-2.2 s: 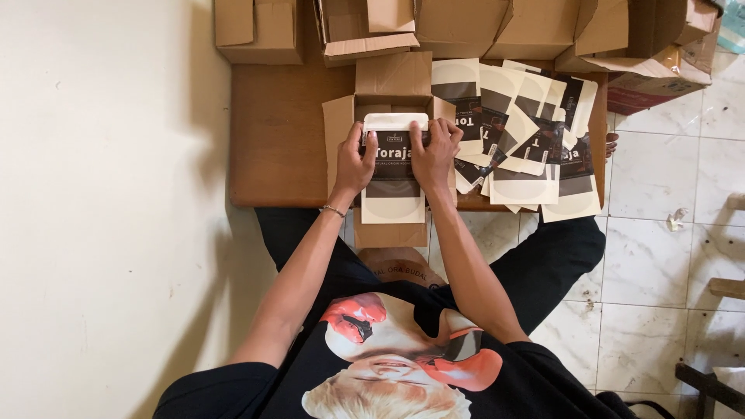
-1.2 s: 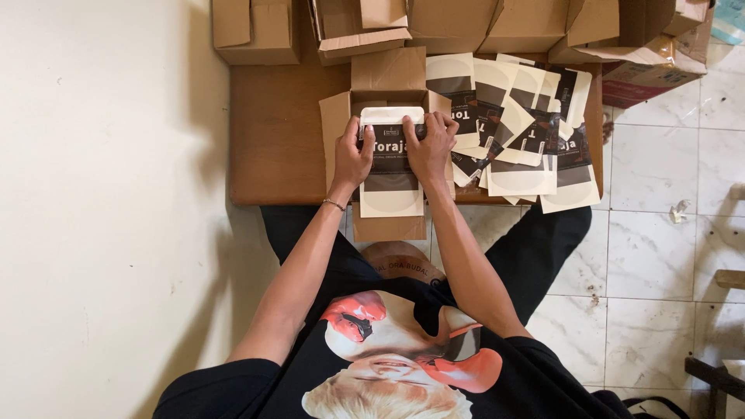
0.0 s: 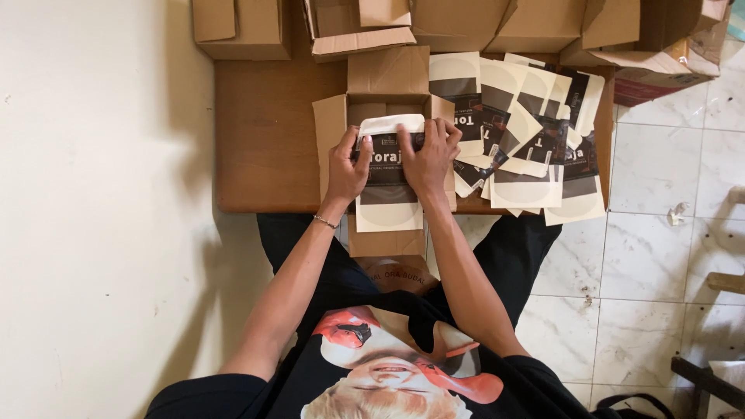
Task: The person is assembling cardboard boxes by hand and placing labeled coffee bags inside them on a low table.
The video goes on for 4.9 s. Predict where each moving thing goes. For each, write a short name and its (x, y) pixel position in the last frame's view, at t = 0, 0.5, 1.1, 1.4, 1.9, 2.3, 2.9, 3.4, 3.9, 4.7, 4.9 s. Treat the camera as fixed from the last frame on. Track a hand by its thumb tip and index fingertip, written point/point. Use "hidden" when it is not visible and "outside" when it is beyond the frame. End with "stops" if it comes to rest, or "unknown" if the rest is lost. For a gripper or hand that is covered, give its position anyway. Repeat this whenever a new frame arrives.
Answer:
right hand: (399, 125)/(418, 130) (385, 134)/(418, 116) (389, 131)/(419, 117) (395, 129)/(421, 117) (394, 130)/(419, 118) (390, 131)/(416, 115) (381, 136)/(411, 117) (378, 136)/(410, 118) (379, 136)/(409, 118) (415, 128)/(416, 129) (415, 128)/(416, 130)

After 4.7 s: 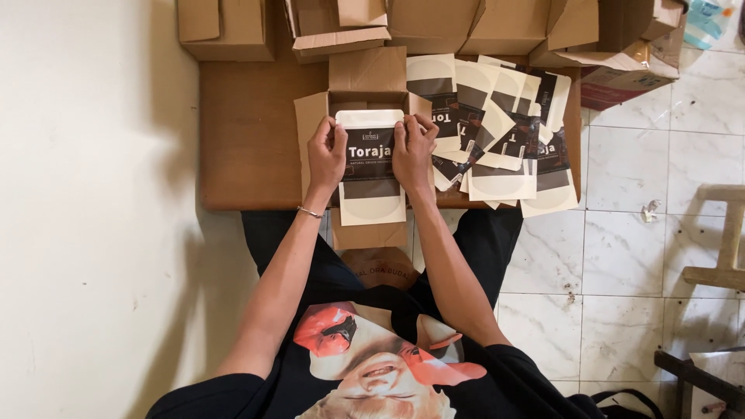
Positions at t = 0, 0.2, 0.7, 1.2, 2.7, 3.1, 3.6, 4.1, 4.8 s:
left hand: (342, 127)/(345, 138) (359, 126)/(347, 133) (351, 125)/(354, 134) (343, 132)/(351, 134) (358, 128)/(351, 126) (349, 128)/(346, 124) (367, 132)/(356, 117) stops
right hand: (397, 124)/(399, 125) (398, 125)/(398, 127) (398, 124)/(397, 125) (397, 124)/(395, 128) (392, 131)/(397, 129) (370, 147)/(394, 139) (370, 148)/(391, 141) (375, 140)/(396, 136) (372, 141)/(392, 138)

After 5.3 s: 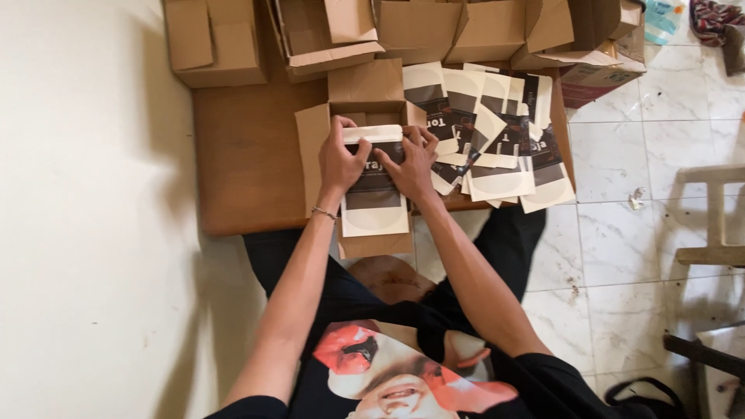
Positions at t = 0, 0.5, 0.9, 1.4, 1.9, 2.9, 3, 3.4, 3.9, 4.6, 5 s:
left hand: (368, 143)/(355, 131) (368, 139)/(353, 128) (374, 139)/(351, 129) (371, 137)/(344, 130) (366, 136)/(343, 131) (363, 140)/(346, 133) (365, 141)/(346, 132) (359, 140)/(343, 131) stops
right hand: (372, 153)/(393, 152) (370, 149)/(393, 152) (379, 163)/(389, 143) (397, 172)/(397, 141) (396, 172)/(397, 143) (394, 175)/(400, 150) (394, 175)/(400, 150) (384, 177)/(396, 144) stops

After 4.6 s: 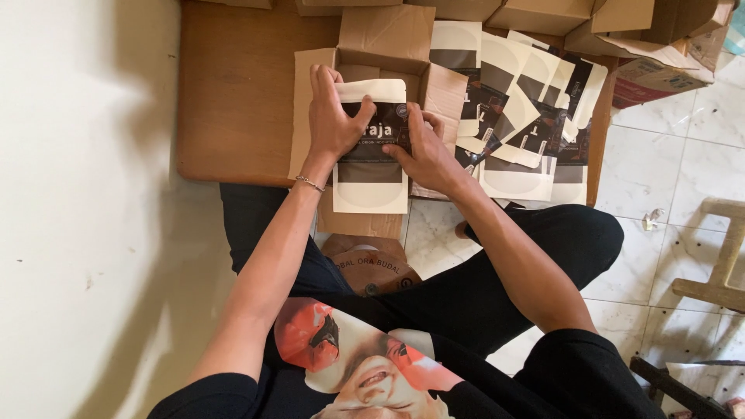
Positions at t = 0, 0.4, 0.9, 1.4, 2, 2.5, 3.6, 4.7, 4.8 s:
black and cream Toraja coffee bag: (370, 147) (370, 146) (371, 146) (369, 147) (376, 151) (383, 143) stops
left hand: (371, 96)/(341, 82) (383, 96)/(342, 84) (382, 96)/(342, 85) (393, 105)/(341, 85) (402, 107)/(350, 86) (374, 95)/(361, 83) (365, 95)/(363, 85) (365, 99)/(361, 89) (372, 101)/(363, 90)
right hand: (389, 149)/(400, 106) (388, 153)/(403, 107) (388, 151)/(397, 108) (385, 151)/(395, 110) (389, 153)/(399, 114) (405, 112)/(404, 103) (418, 97)/(419, 99) (417, 92)/(422, 109) (407, 95)/(423, 109)

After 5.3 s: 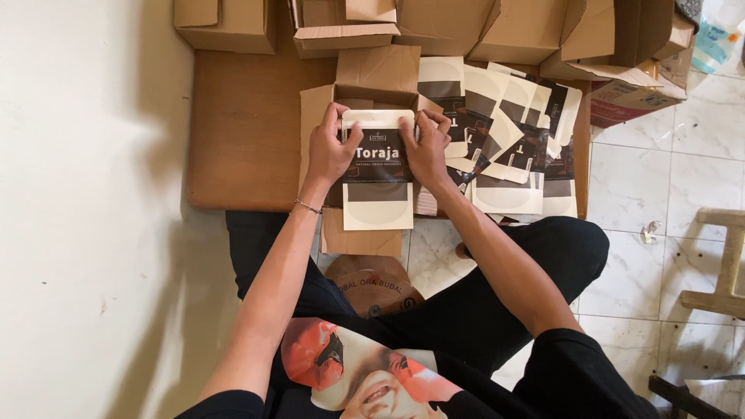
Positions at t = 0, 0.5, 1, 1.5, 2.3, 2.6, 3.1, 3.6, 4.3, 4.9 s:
left hand: (362, 126)/(354, 116) (350, 123)/(351, 115) (353, 126)/(350, 116) (356, 127)/(350, 118) (370, 140)/(364, 128) (375, 137)/(363, 126) (371, 138)/(364, 125) (368, 135)/(361, 125) (371, 136)/(360, 125) (340, 138)/(356, 113)
right hand: (399, 120)/(412, 133) (407, 120)/(410, 132) (403, 123)/(409, 133) (398, 124)/(407, 133) (403, 127)/(410, 131) (386, 130)/(408, 131) (387, 129)/(406, 132) (384, 130)/(405, 134) (380, 130)/(403, 131) (393, 124)/(403, 132)

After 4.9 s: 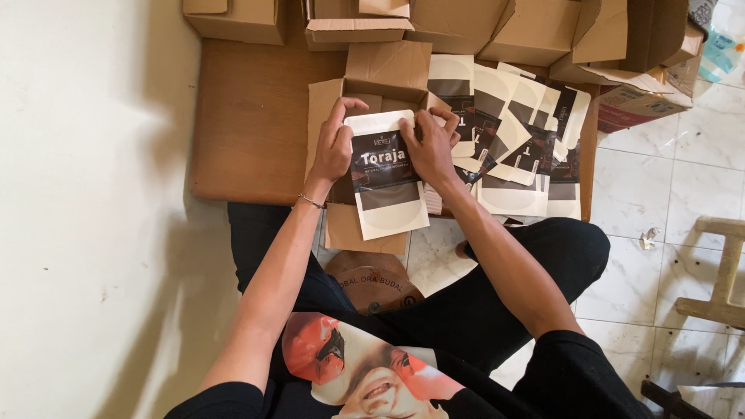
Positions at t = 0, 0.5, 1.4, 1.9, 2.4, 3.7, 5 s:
black and cream Toraja coffee bag: (387, 173) (384, 171) (380, 166) (384, 164) (397, 147) (394, 146) (390, 162)
left hand: (348, 134)/(366, 109) (381, 131)/(364, 111) (360, 121)/(358, 107) (343, 111)/(359, 98) (364, 118)/(364, 105) (367, 120)/(362, 95) (354, 123)/(362, 103)
right hand: (401, 122)/(411, 130) (395, 121)/(411, 129) (360, 175)/(380, 116) (366, 188)/(368, 124) (418, 157)/(409, 115) (410, 128)/(418, 106) (426, 108)/(416, 126)

